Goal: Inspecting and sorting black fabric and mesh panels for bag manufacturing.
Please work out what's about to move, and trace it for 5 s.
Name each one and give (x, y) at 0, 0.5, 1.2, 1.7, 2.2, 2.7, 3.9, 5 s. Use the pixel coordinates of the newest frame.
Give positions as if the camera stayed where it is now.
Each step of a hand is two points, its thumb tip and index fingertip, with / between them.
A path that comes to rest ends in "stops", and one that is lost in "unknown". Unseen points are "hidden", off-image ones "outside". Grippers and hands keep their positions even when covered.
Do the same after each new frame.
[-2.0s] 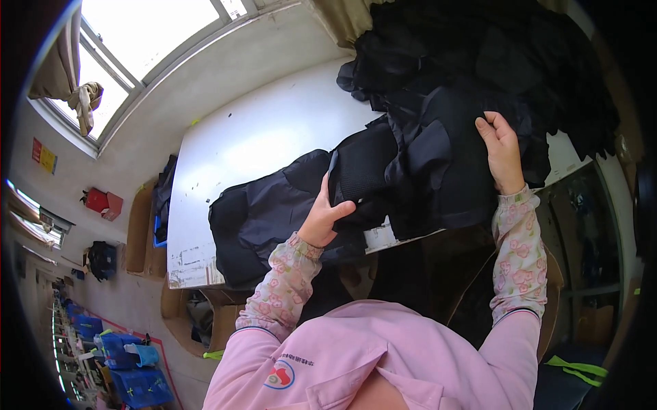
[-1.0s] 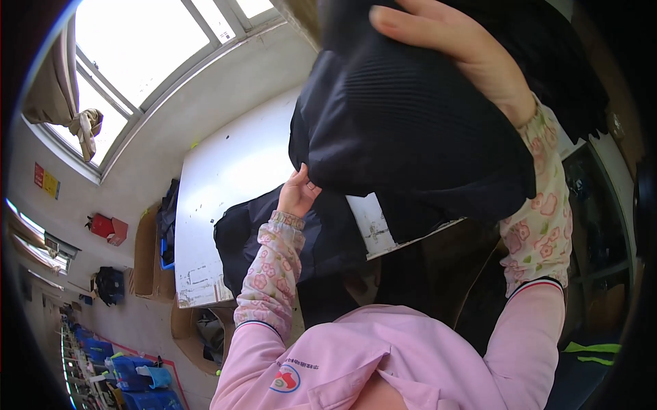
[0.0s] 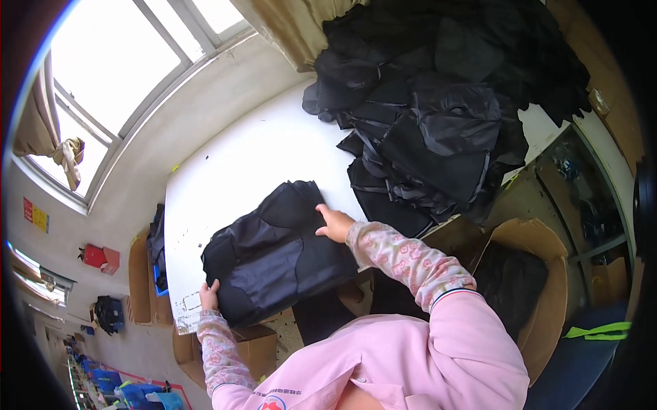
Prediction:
black fabric and mesh panel: (275, 258) (255, 249) stops
black fabric and mesh panel: (447, 133) (447, 133) (424, 166) (410, 155) (393, 185) (364, 231) (375, 224) (359, 191)
left hand: (219, 276)/(218, 275) (226, 245)/(225, 243) (362, 207)/(355, 139) (337, 165)/(342, 151) (362, 216)/(368, 204) (331, 215)/(351, 195) (302, 161)/(320, 167) (326, 200)/(341, 181)
right hand: (319, 227)/(320, 204) (468, 213)/(454, 170) (454, 120)/(429, 107) (361, 208)/(367, 174) (403, 124)/(399, 121) (407, 153)/(402, 133) (399, 195)/(402, 179) (405, 153)/(410, 143)

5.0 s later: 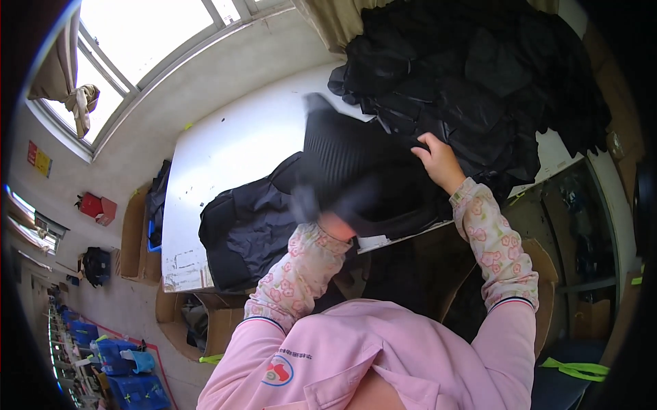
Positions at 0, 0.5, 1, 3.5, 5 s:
black fabric and mesh panel: (370, 174) (408, 136) (325, 120) (264, 210) (264, 210)
left hand: (337, 178)/(354, 161) (280, 155)/(288, 158) (388, 242)/(391, 241) (333, 259)/(330, 224) (342, 241)/(344, 216)
right hand: (419, 146)/(425, 138) (453, 39)/(425, 37) (272, 1)/outside (308, 136)/(313, 141) (447, 184)/(445, 176)

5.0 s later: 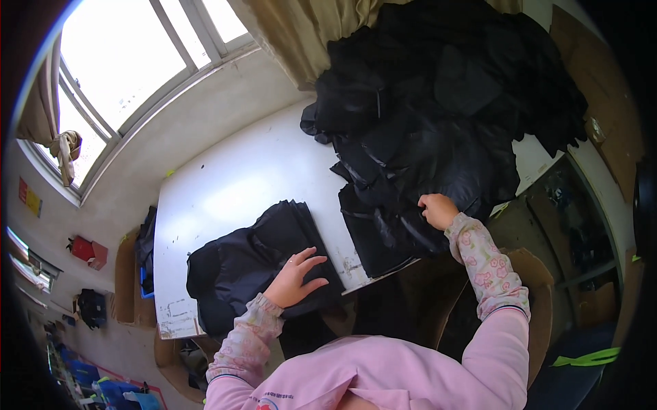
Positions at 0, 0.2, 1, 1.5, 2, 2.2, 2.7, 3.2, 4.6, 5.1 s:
black fabric and mesh panel: (431, 174) (431, 174) (417, 206) (407, 214) (375, 257) (396, 258) (377, 271) (350, 265) (347, 255) (370, 226)
left hand: (325, 285)/(324, 261) (348, 272)/(351, 254) (352, 194)/(349, 174) (340, 194)/(318, 172) (339, 226)/(343, 215) (349, 264)/(368, 258) (328, 218)/(350, 209) (276, 183)/(291, 178) (231, 226)/(279, 228) (345, 165)/(333, 142)
right hand: (426, 212)/(424, 205) (428, 175)/(438, 155) (338, 290)/(331, 285) (352, 244)/(354, 220) (403, 196)/(397, 182) (416, 166)/(419, 157) (367, 236)/(364, 187) (394, 212)/(393, 192) (427, 188)/(432, 183) (376, 174)/(380, 156)

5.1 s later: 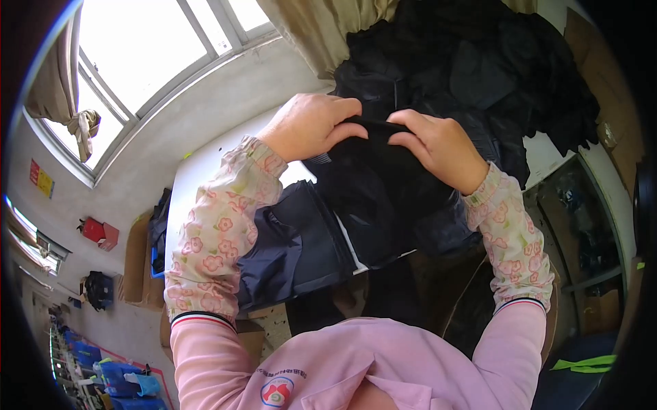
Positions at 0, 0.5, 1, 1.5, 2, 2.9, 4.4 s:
black fabric and mesh panel: (385, 190) (394, 186) (316, 189) (257, 220) (267, 239) stops
black fabric and mesh panel: hidden hidden hidden (429, 181) (429, 181) (420, 197) (392, 219)
left hand: (362, 139)/(352, 119) (380, 126)/(371, 106) (322, 215)/(342, 217) (200, 268)/(195, 256) (203, 283)/(193, 279) (377, 159)/(380, 163) (331, 148)/(372, 155)
right hand: (391, 147)/(395, 132) (391, 142)/(384, 116) (197, 85)/(206, 79) (321, 214)/(327, 191) (371, 199)/(374, 187) (369, 248)/(364, 226) (382, 176)/(390, 148)

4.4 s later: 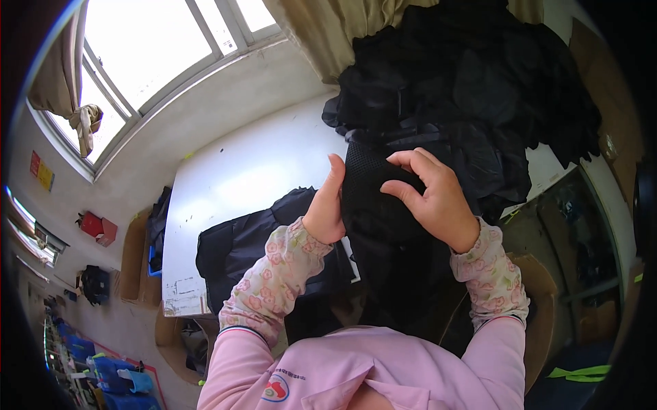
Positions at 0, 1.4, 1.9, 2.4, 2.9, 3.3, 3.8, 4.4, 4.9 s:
black fabric and mesh panel: (395, 231) (419, 163) (370, 233) (393, 226) (433, 211) (395, 184) (413, 187) (317, 199) (265, 200)
left hand: (336, 157)/(377, 165) (377, 238)/(393, 233) (274, 197)/(317, 215) (267, 197)/(302, 195) (401, 148)/(402, 104) (366, 107)/(353, 88) (310, 93)/(310, 85) (369, 240)/(390, 242) (180, 236)/(170, 217)
right hand: (387, 187)/(396, 159) (497, 68)/(482, 64) (434, 182)/(441, 180) (478, 132)/(480, 135) (411, 150)/(404, 131) (499, 149)/(501, 146) (426, 146)/(414, 134) (211, 68)/(224, 66) (338, 165)/(333, 124)

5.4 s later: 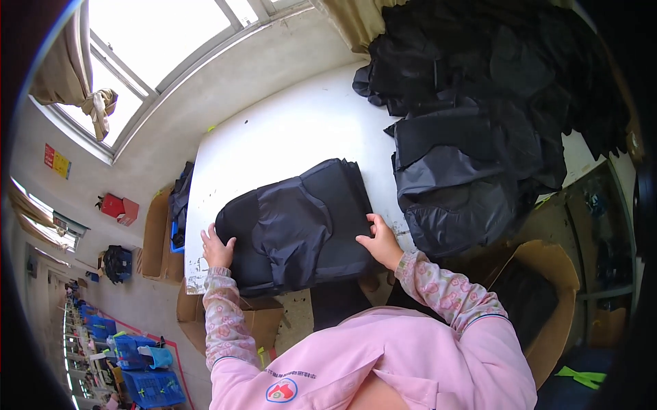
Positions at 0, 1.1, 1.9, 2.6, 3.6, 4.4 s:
black fabric and mesh panel: (457, 174) (457, 174) (459, 175) (455, 206) (418, 208) (466, 147)
left hand: (230, 241)/(212, 224) (360, 277)/(358, 237) (431, 178)/(427, 159) (410, 246)/(421, 231) (341, 116)/(364, 128) (418, 202)/(444, 203)
right hand: (357, 240)/(367, 217) (379, 149)/(382, 146) (388, 234)/(380, 227) (498, 122)/(497, 106) (465, 179)/(467, 159) (568, 55)/(545, 42)

